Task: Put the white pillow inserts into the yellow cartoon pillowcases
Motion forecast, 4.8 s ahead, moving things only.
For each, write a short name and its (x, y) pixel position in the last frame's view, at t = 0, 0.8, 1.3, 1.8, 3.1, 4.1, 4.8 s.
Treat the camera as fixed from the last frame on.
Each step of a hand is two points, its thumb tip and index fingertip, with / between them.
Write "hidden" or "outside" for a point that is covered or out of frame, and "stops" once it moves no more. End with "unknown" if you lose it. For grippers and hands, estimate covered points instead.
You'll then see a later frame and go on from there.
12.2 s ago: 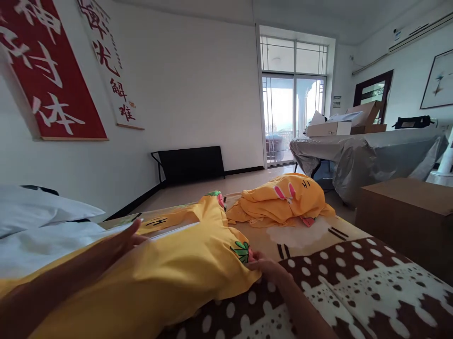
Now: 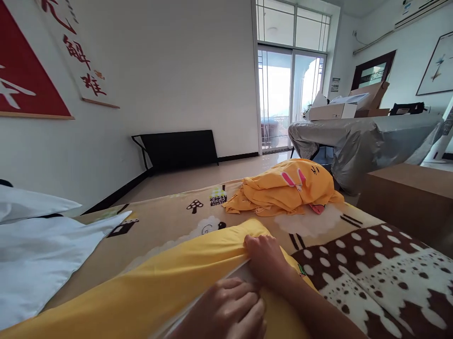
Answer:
yellow cartoon pillowcase: (177, 282) (162, 301) (162, 306) (165, 306) (175, 299) (174, 297) (177, 288)
white pillow insert: (237, 275) hidden hidden hidden (173, 337) outside (168, 323)
right hand: (256, 251)/(248, 252) (261, 242)/(250, 232) (257, 243)/(245, 229) (268, 234)/(259, 231) (266, 233)/(255, 227) (268, 235)/(256, 226) (262, 233)/(256, 223)

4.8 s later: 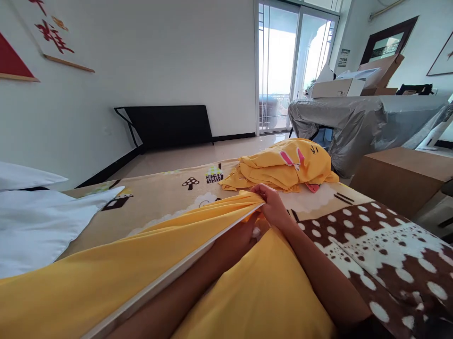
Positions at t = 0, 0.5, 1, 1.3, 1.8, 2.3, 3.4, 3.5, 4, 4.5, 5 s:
yellow cartoon pillowcase: (173, 254) (169, 262) (170, 264) (171, 263) (171, 263) (168, 259) (162, 269) (164, 267) (167, 258) (174, 252) (171, 256)
white pillow insert: (166, 282) (148, 301) (152, 303) (161, 297) (167, 291) (169, 288) (167, 295) (168, 293) (171, 288) (177, 280) (175, 281)
left hand: (264, 233)/(264, 210) (250, 222)/(258, 221) (258, 224)/(256, 213) (247, 231)/(251, 223) (245, 233)/(254, 223) (245, 234)/(248, 222) (249, 234)/(252, 234) (252, 229)/(250, 234) (254, 222)/(254, 220) (255, 222)/(252, 234) (255, 224)/(256, 222)
right hand: (258, 206)/(252, 197) (263, 208)/(252, 197) (259, 208)/(253, 202) (261, 207)/(253, 202) (264, 212)/(257, 212) (251, 207)/(248, 202) (249, 214)/(238, 205) (248, 213)/(238, 205) (246, 211)/(237, 207) (249, 211)/(246, 207) (257, 217)/(248, 212)

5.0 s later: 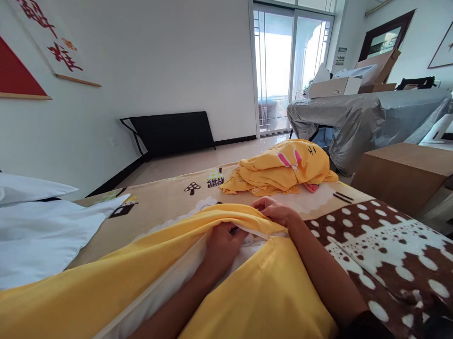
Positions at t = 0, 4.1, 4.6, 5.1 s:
yellow cartoon pillowcase: (170, 259) outside outside outside
white pillow insert: (173, 282) outside outside hidden
right hand: (253, 220)/(245, 214) (275, 148)/(269, 158) (282, 88)/(280, 112) (235, 83)/(251, 121)

